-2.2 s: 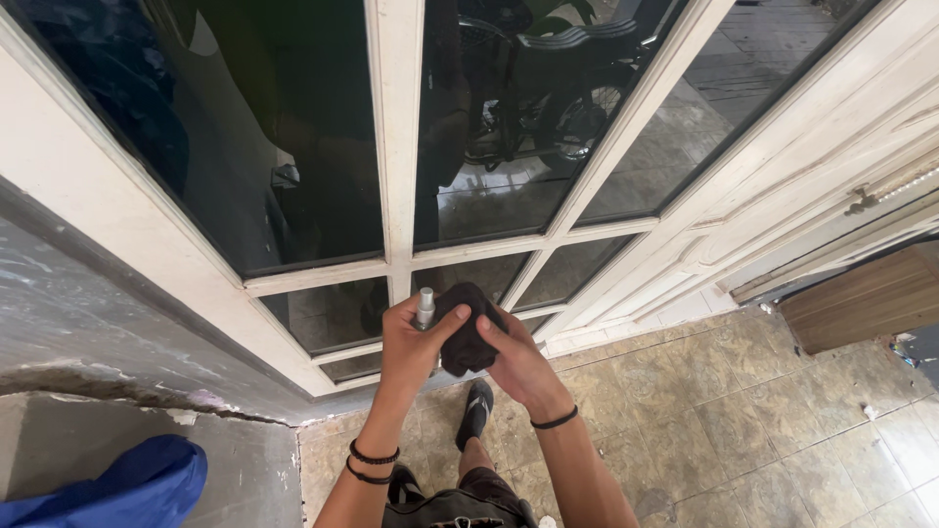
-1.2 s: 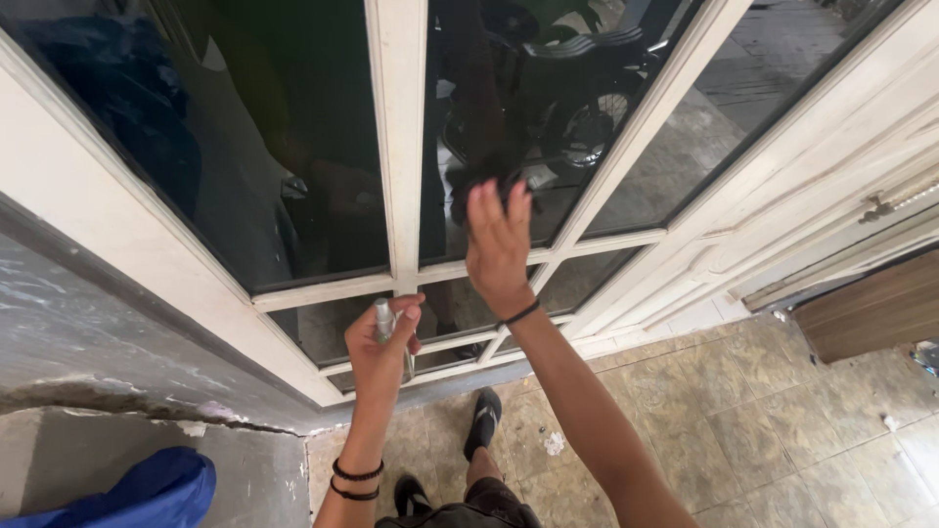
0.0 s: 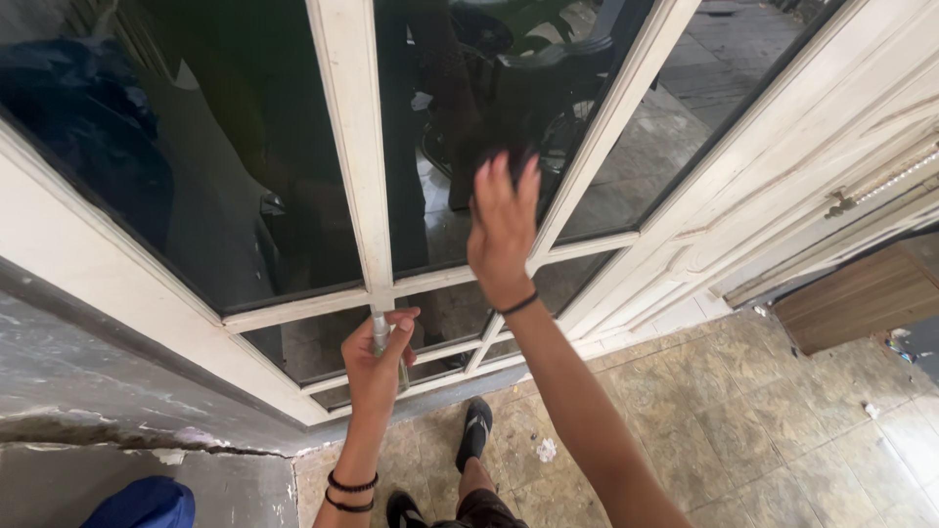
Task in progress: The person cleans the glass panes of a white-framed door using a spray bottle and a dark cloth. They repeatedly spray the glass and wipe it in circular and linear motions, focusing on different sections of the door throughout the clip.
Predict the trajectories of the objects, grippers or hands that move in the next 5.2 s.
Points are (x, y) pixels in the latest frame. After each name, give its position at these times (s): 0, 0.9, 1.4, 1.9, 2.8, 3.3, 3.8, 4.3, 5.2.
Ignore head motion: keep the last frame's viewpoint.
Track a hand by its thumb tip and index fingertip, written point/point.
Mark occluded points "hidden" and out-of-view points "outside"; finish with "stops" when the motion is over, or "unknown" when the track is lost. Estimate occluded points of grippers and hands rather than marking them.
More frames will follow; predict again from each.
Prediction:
small clear spray bottle: (383, 336) (395, 332) (392, 323) (383, 319) (373, 333) (361, 332) (351, 352) (340, 354) (343, 294)
dark cloth: (502, 176) (537, 178) (515, 209) (486, 233) (519, 214) (479, 163) (414, 271) (442, 108) (415, 51)
left hand: (410, 320)/(413, 314) (422, 314)/(426, 312) (420, 306)/(425, 302) (409, 304)/(413, 301) (398, 316)/(404, 313) (387, 317)/(392, 311) (378, 333)/(385, 329) (365, 335)/(371, 330) (380, 270)/(387, 268)
right hand: (482, 201)/(483, 168) (509, 185)/(522, 158) (494, 199)/(511, 187) (481, 233)/(474, 223) (507, 227)/(503, 213) (473, 178)/(463, 154) (416, 287)/(395, 268) (448, 139)/(426, 95) (434, 86)/(393, 47)

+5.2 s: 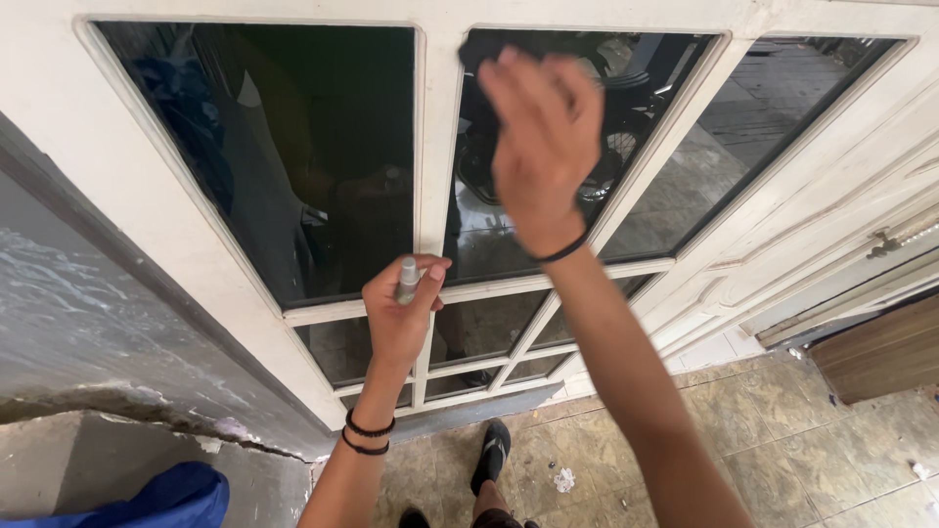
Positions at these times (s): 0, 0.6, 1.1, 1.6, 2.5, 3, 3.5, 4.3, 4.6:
small clear spray bottle: (406, 285) (404, 249) (408, 240) (396, 262) (403, 294) (400, 303) (409, 314) (410, 306) (419, 304)
dark cloth: (506, 70) (511, 174) (478, 240) (462, 286) (524, 281) (461, 288) (557, 267) (592, 244) (533, 253)
left hand: (442, 265)/(447, 265) (439, 231)/(445, 232) (445, 222)/(449, 225) (433, 242)/(436, 248) (432, 277)/(434, 279) (423, 284)/(427, 285) (431, 295)/(434, 297) (432, 289)/(436, 291) (441, 286)/(444, 289)
right hand: (517, 101)/(490, 66) (509, 189)/(503, 173) (479, 254)/(460, 235) (471, 305)/(455, 291) (515, 284)/(525, 271) (452, 289)/(459, 277) (547, 263)/(566, 259) (578, 250)/(593, 241) (528, 268)/(537, 238)

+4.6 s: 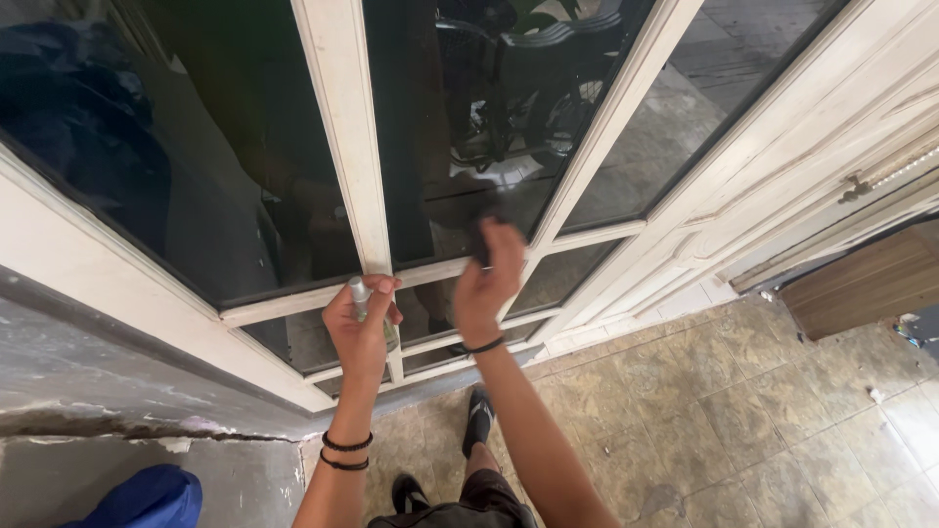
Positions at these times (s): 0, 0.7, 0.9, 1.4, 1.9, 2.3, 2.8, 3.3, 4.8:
small clear spray bottle: (364, 304) (365, 308) (375, 306) (375, 304) (379, 301) (379, 299) stops
dark cloth: (486, 239) (559, 174) (538, 207) (569, 214) (487, 250) (571, 134) (507, 255) (505, 248) (533, 218)
left hand: (387, 282)/(392, 284) (390, 289)/(394, 289) (398, 287)/(403, 289) (400, 283)/(404, 285) (404, 283)/(408, 286) (404, 280)/(410, 282) (408, 274)/(411, 277) (405, 272)/(409, 275) (403, 269)/(407, 273)
right hand: (481, 255)/(488, 222) (557, 201)/(559, 161) (538, 219)/(529, 190) (574, 218)/(572, 189) (497, 273)/(478, 254) (571, 160)/(560, 131) (507, 265)/(495, 254) (499, 244)/(504, 227) (514, 217)/(535, 204)

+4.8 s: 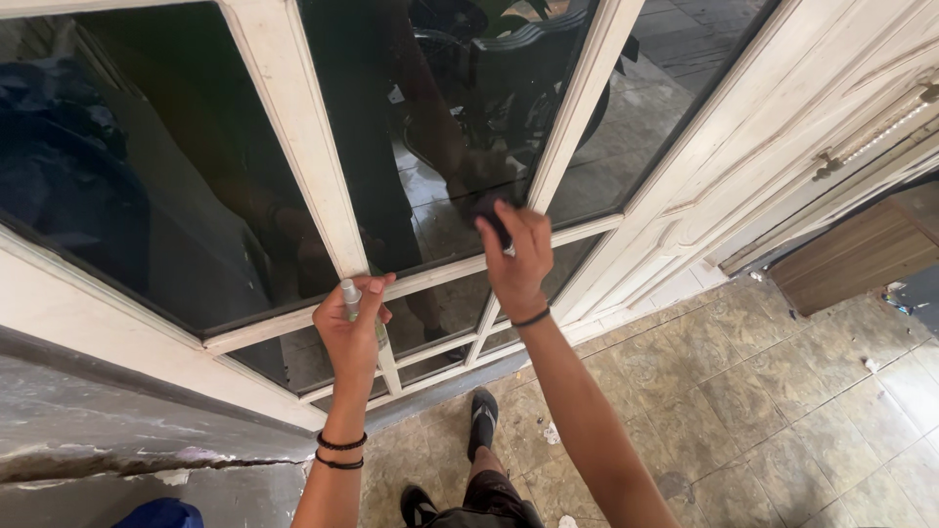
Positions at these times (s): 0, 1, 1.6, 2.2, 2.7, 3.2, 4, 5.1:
dark cloth: (499, 219) (485, 248) (512, 215) (499, 223) (518, 202) (484, 226) (507, 199) (523, 172)
right hand: (481, 220)/(498, 205) (473, 242)/(479, 239) (497, 217)/(511, 208) (487, 221)/(495, 213) (513, 197)/(517, 183) (476, 235)/(477, 216) (504, 193)/(520, 178) (524, 171)/(528, 145)

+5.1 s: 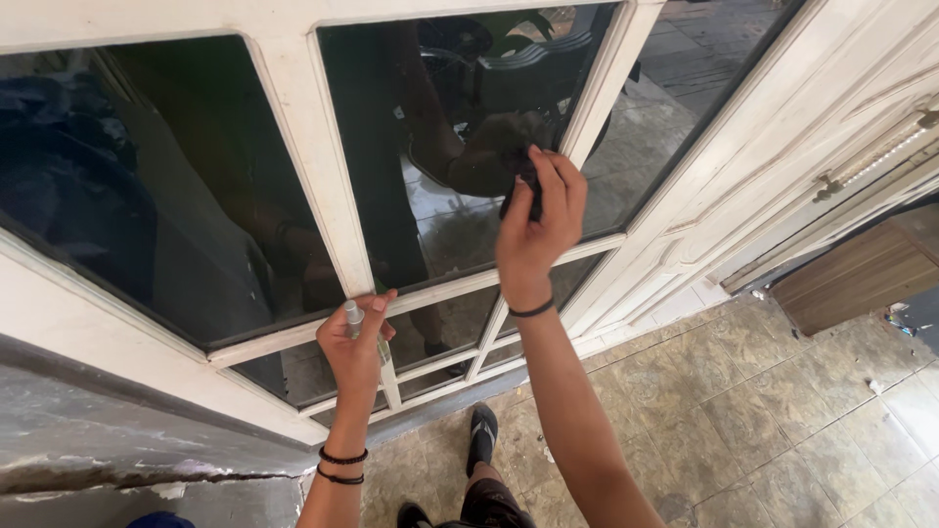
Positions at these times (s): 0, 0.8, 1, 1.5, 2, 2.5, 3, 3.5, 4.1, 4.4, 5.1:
small clear spray bottle: (358, 324) (355, 324) (355, 323) (355, 327) (350, 329) (325, 340) (304, 353) (303, 359) (304, 365) (309, 365) (316, 353)
dark cloth: (527, 188) (508, 199) (473, 268) (457, 220) (480, 172) (437, 199) (382, 294) (387, 294) (388, 306) (382, 288) (483, 249)
left hand: (380, 300)/(384, 300) (378, 300)/(383, 301) (379, 299)/(382, 299) (377, 301)/(380, 300) (374, 303)/(378, 303) (352, 313)/(357, 314) (330, 324)/(336, 325) (330, 330)/(337, 331) (328, 337)/(335, 336) (333, 336)/(340, 334) (339, 329)/(346, 328)
right hand: (528, 187)/(532, 161) (508, 207)/(494, 191) (476, 269)/(464, 260) (456, 238)/(444, 226) (482, 190)/(468, 161) (439, 217)/(419, 197) (389, 303)/(363, 292) (392, 298)/(371, 289) (401, 318)/(371, 305) (391, 307)/(365, 296) (485, 247)/(482, 230)

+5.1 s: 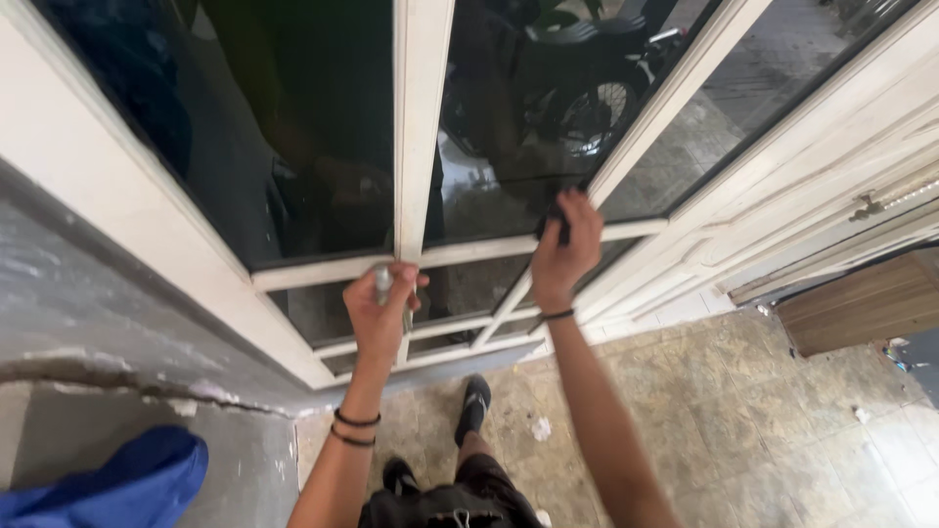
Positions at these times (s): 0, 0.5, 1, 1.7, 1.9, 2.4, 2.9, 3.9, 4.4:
small clear spray bottle: (384, 290) (371, 289) (368, 296) (390, 297) (385, 296) (368, 305) (376, 308) (405, 291) (401, 290)
dark cloth: (559, 217) (453, 262) (615, 177) (612, 149) (506, 169) (519, 56) (488, 216) (542, 124) (537, 40)
left hand: (410, 271)/(415, 272) (397, 268)/(403, 270) (396, 272)/(399, 273) (417, 277)/(419, 278) (412, 275)/(415, 276) (394, 285)/(399, 283) (405, 285)/(409, 285) (434, 270)/(439, 272) (430, 269)/(434, 269)
right hand: (561, 216)/(563, 198) (455, 254)/(461, 246) (621, 158)/(637, 148) (615, 144)/(623, 123) (513, 191)/(497, 169) (532, 85)/(513, 39) (495, 233)/(473, 221) (553, 140)/(541, 99) (527, 72)/(527, 11)

